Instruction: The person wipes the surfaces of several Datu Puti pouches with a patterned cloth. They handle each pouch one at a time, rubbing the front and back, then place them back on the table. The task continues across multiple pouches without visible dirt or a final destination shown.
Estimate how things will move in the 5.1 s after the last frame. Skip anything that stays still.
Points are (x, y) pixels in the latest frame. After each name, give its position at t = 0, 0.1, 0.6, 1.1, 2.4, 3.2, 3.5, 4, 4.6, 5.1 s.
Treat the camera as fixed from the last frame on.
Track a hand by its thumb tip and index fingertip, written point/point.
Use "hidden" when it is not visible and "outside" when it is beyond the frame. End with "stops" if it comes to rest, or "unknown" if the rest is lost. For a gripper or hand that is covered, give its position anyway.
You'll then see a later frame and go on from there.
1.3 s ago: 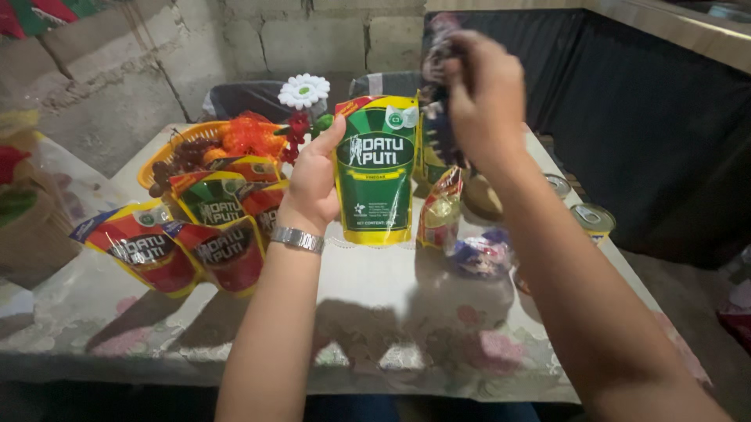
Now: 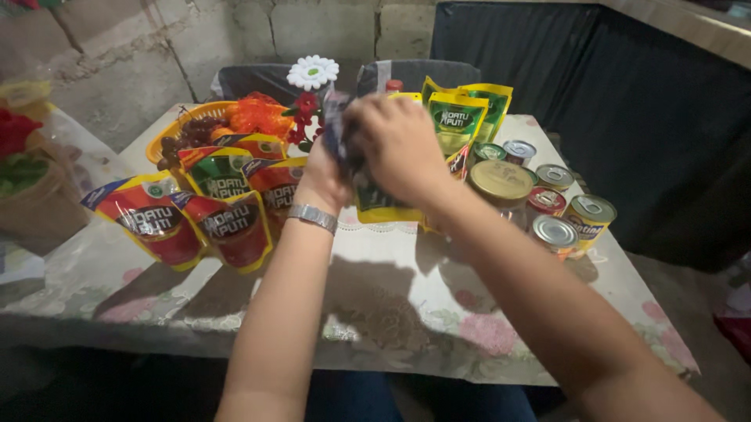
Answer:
green Datu Puti vinegar pouch: (385, 164) (386, 166) (384, 149) (379, 148) (392, 130) (395, 133) (386, 125) (397, 155) (382, 136) (390, 151)
dark patterned cloth: (344, 138) (360, 114) (339, 139) (430, 93) (429, 129) (416, 80) (362, 145) (394, 115) (350, 153) (427, 105)
left hand: (343, 113)/(365, 108) (353, 114)/(376, 108) (335, 99)/(362, 94) (341, 93)/(375, 86) (357, 77)/(383, 74) (355, 105)/(410, 115) (342, 111)/(390, 94) (357, 122)/(402, 123) (334, 127)/(366, 107) (349, 120)/(399, 124)
right hand: (360, 142)/(352, 116) (371, 111)/(367, 89) (363, 139)/(346, 115) (438, 55)/(433, 46) (412, 78)/(412, 87) (431, 20)/(417, 45) (367, 151)/(348, 101) (396, 88)/(399, 72) (348, 154)/(348, 108) (433, 62)/(438, 63)

